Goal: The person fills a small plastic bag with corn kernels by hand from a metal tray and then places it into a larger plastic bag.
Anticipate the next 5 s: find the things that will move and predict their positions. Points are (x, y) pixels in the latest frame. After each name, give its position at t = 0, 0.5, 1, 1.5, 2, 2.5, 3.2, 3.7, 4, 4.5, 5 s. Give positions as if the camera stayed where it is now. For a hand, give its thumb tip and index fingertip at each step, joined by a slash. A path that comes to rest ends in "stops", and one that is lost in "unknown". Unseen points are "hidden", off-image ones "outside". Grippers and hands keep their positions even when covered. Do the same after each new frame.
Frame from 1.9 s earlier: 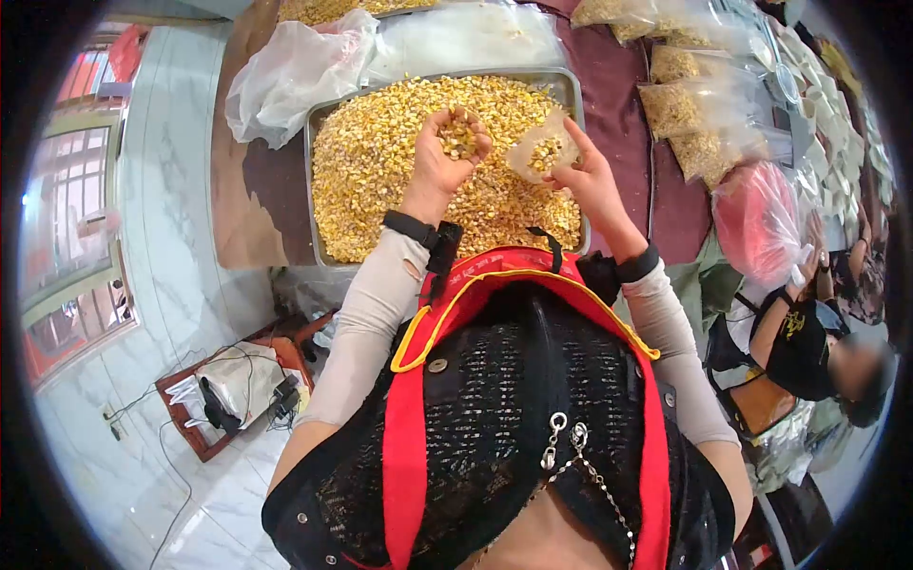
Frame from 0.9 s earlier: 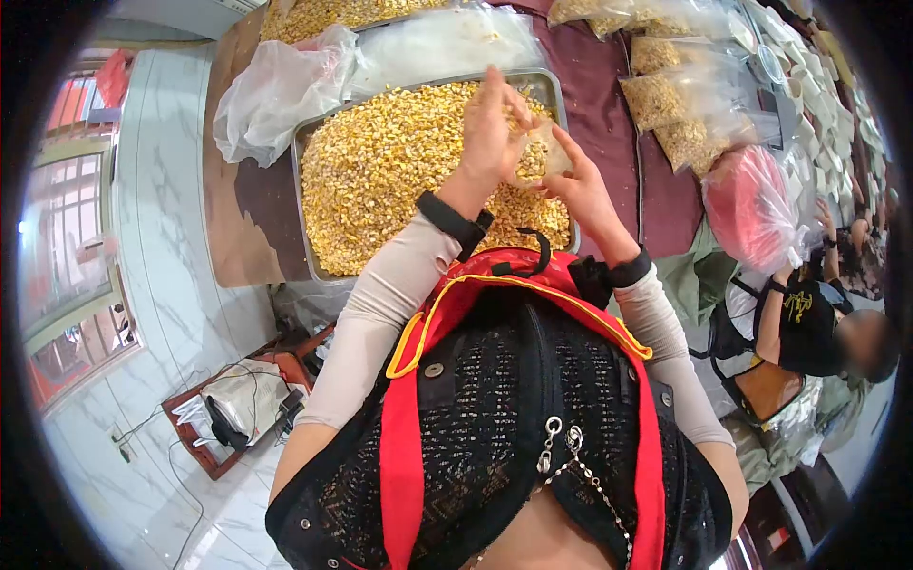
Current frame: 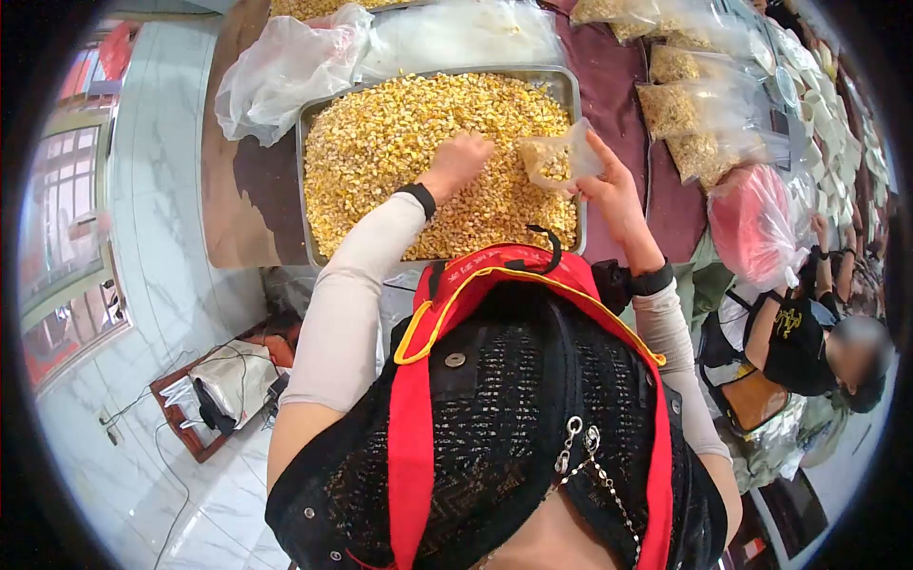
small clear plastic bag of corn kernels: (553, 158) (546, 159) (556, 163) (554, 161) (556, 161) (557, 167) (569, 177) (568, 168) (561, 165) (577, 143) (563, 150)
left hand: (484, 156)/(483, 154) (441, 111)/(456, 112) (569, 100)/(575, 114) (500, 83)/(508, 94) (501, 188)/(506, 177) (467, 130)/(480, 138) (561, 98)/(572, 129) (570, 91)/(568, 122) (496, 84)/(500, 101) (513, 168)/(517, 158) (489, 156)/(486, 153)
right hand: (583, 182)/(588, 136) (565, 183)/(571, 132) (566, 187)/(573, 136) (572, 185)/(576, 137) (584, 182)/(585, 137) (582, 187)/(575, 150) (583, 190)/(592, 141) (586, 190)/(586, 135) (587, 183)/(590, 136) (603, 162)/(610, 115) (584, 167)/(591, 123)

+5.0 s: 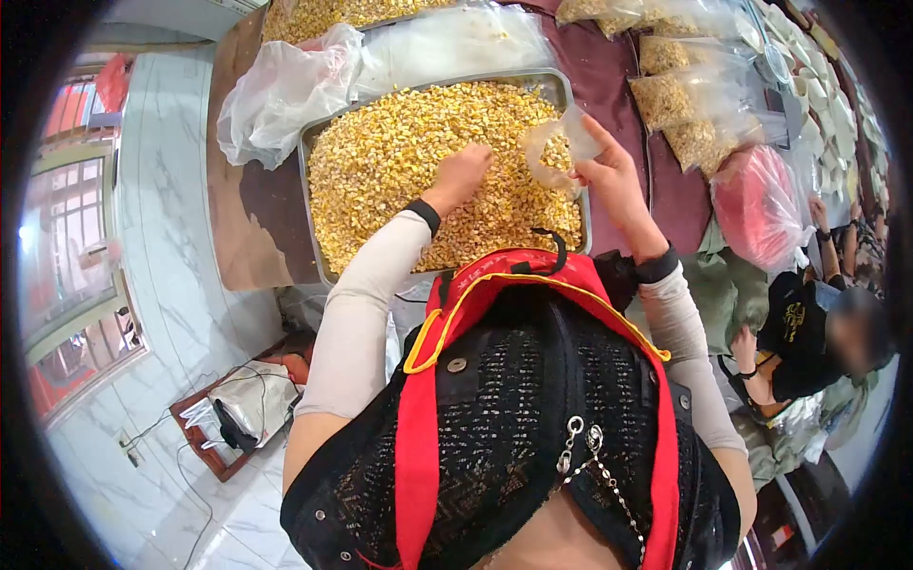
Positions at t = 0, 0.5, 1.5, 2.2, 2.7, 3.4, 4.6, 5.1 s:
small clear plastic bag of corn kernels: (558, 151) (540, 158) (554, 165) (555, 166) (553, 165) (557, 172) (547, 155) (588, 172)
left hand: (488, 163)/(485, 161) (443, 123)/(456, 120) (558, 132)/(560, 131) (483, 144)/(481, 143) (506, 178)/(499, 173) (503, 90)/(527, 105) (532, 176)/(520, 126) (574, 186)/(577, 148)
right hand: (579, 166)/(583, 122) (558, 178)/(562, 130) (569, 185)/(568, 137) (577, 180)/(581, 134) (577, 182)/(580, 138) (574, 188)/(575, 141) (573, 173)/(572, 124) (636, 174)/(611, 117)

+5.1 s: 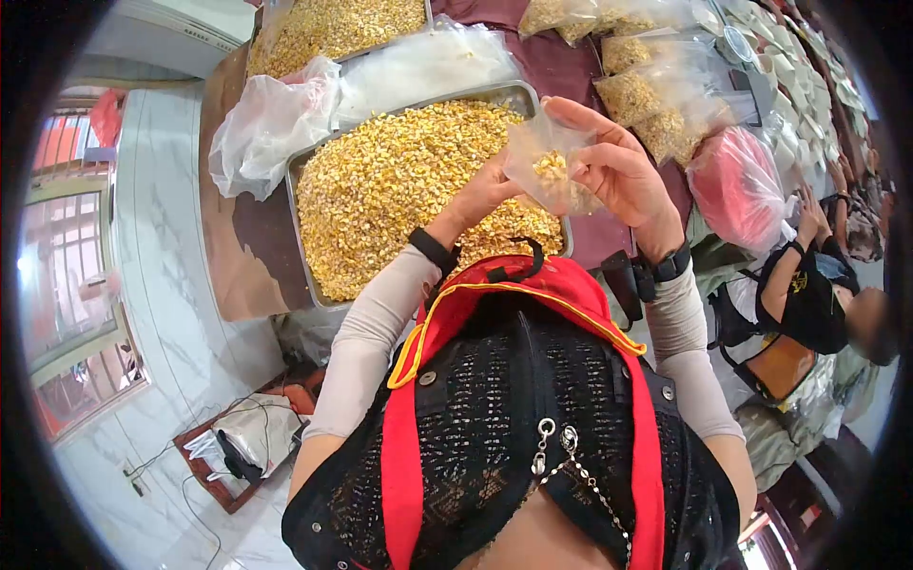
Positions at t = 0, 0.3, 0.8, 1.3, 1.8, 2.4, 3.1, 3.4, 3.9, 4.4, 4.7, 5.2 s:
small clear plastic bag of corn kernels: (548, 164) (549, 166) (533, 139) (572, 130) (575, 173) (580, 208) (594, 198) (564, 194) (526, 178) (514, 172) (514, 171) (498, 160)
left hand: (538, 181)/(540, 147) (513, 150)/(524, 151) (475, 117)/(484, 121) (558, 190)/(545, 120) (549, 204)/(552, 171) (552, 223)/(553, 204) (473, 248)/(489, 237) (447, 188)/(457, 181) (434, 233)/(445, 219) (410, 151)/(415, 142) (446, 178)/(451, 161) (426, 149)/(429, 140)
right hand: (587, 154)/(557, 106) (614, 133)/(598, 85) (534, 210)/(535, 141) (569, 198)/(570, 149) (654, 149)/(636, 131) (621, 224)/(603, 193) (645, 209)/(635, 168) (610, 203)/(594, 158) (572, 189)/(553, 146) (555, 183)/(535, 142) (554, 181)/(533, 141) (539, 171)/(519, 129)

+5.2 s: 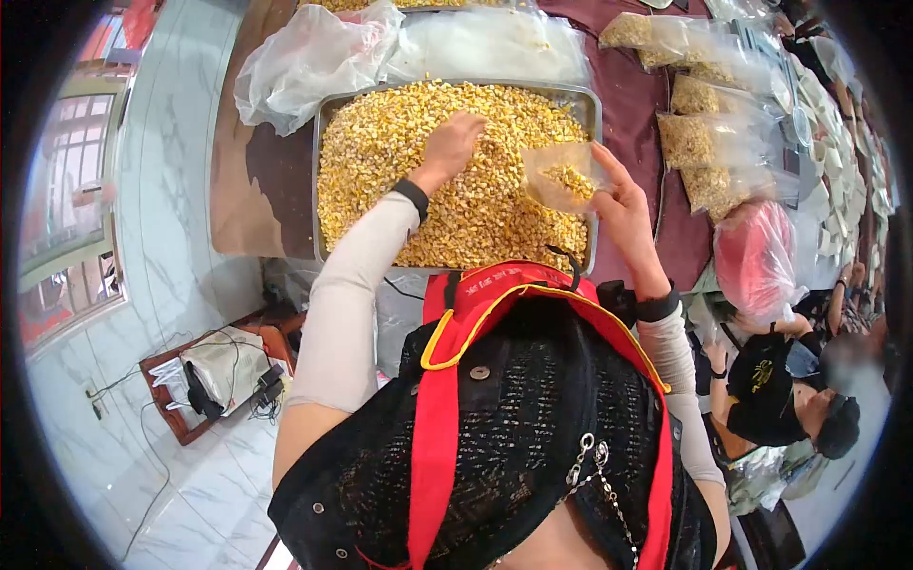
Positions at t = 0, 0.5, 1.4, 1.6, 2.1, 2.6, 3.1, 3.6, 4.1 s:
small clear plastic bag of corn kernels: (562, 175) (569, 150) (597, 180) (590, 173) (583, 174) (584, 174) (585, 168) (584, 180) (585, 179)
left hand: (481, 133)/(486, 124) (439, 126)/(452, 118) (579, 104)/(590, 115) (578, 97)/(588, 109) (486, 99)/(490, 112) (514, 171)/(513, 162) (477, 126)/(497, 131) (474, 128)/(487, 123) (519, 116)/(531, 123)
right hand: (599, 200)/(593, 151) (600, 182)/(606, 133) (600, 205)/(614, 158) (600, 200)/(613, 155) (605, 204)/(617, 160) (609, 203)/(617, 162) (617, 196)/(612, 175) (619, 200)/(614, 188) (614, 201)/(617, 160)

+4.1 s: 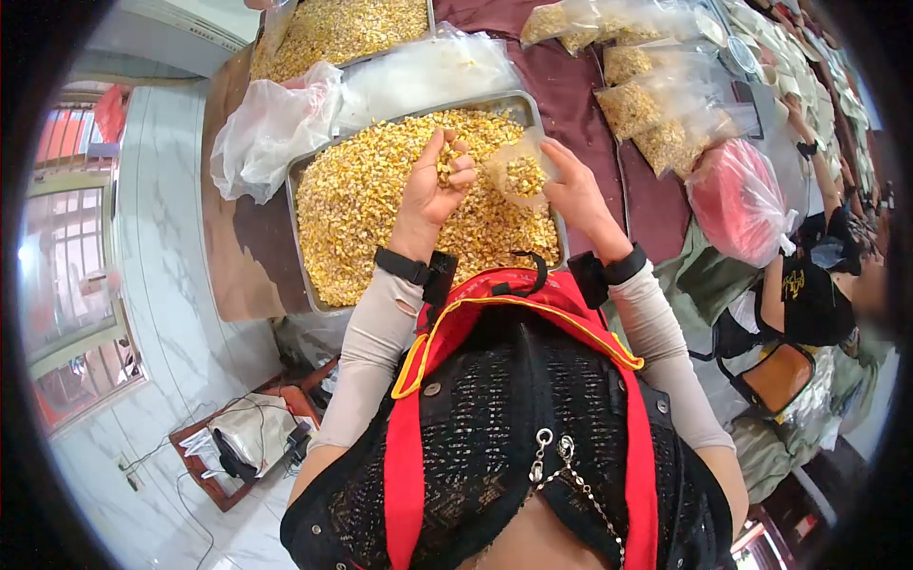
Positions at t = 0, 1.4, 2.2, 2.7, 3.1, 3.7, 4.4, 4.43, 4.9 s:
left hand: (436, 132)/(450, 135) (480, 195)/(477, 187) (407, 154)/(416, 154) (463, 103)/(480, 123) (503, 103)/(521, 131) (427, 122)/(435, 137) (436, 156)/(437, 161) (427, 152)/(433, 158) (432, 125)/(446, 131)

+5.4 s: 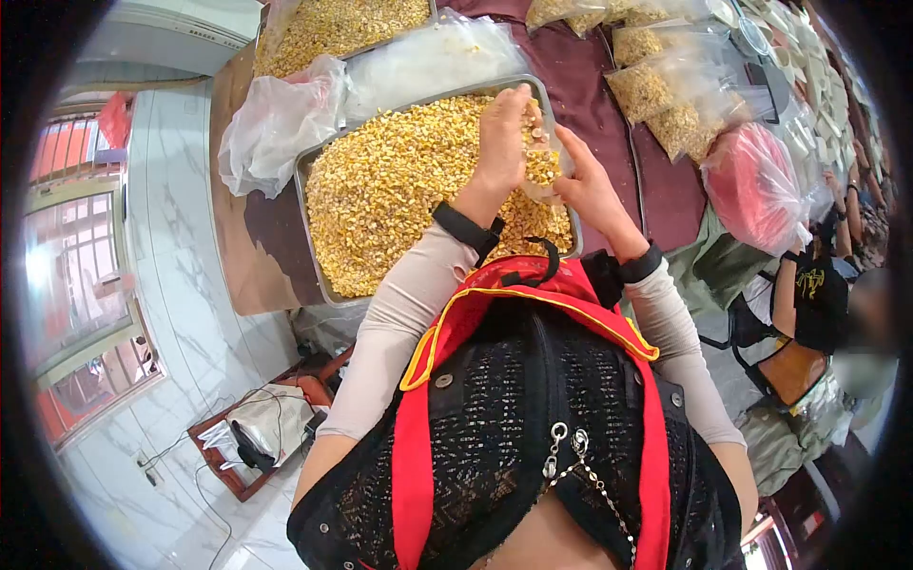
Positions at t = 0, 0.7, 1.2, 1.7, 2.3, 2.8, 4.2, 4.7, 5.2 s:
left hand: (520, 90)/(527, 109) (521, 88)/(528, 105) (485, 85)/(490, 99) (470, 177)/(463, 174) (421, 140)/(431, 138) (510, 94)/(525, 110) (489, 180)/(489, 172) (447, 139)/(464, 150) (504, 103)/(521, 120)

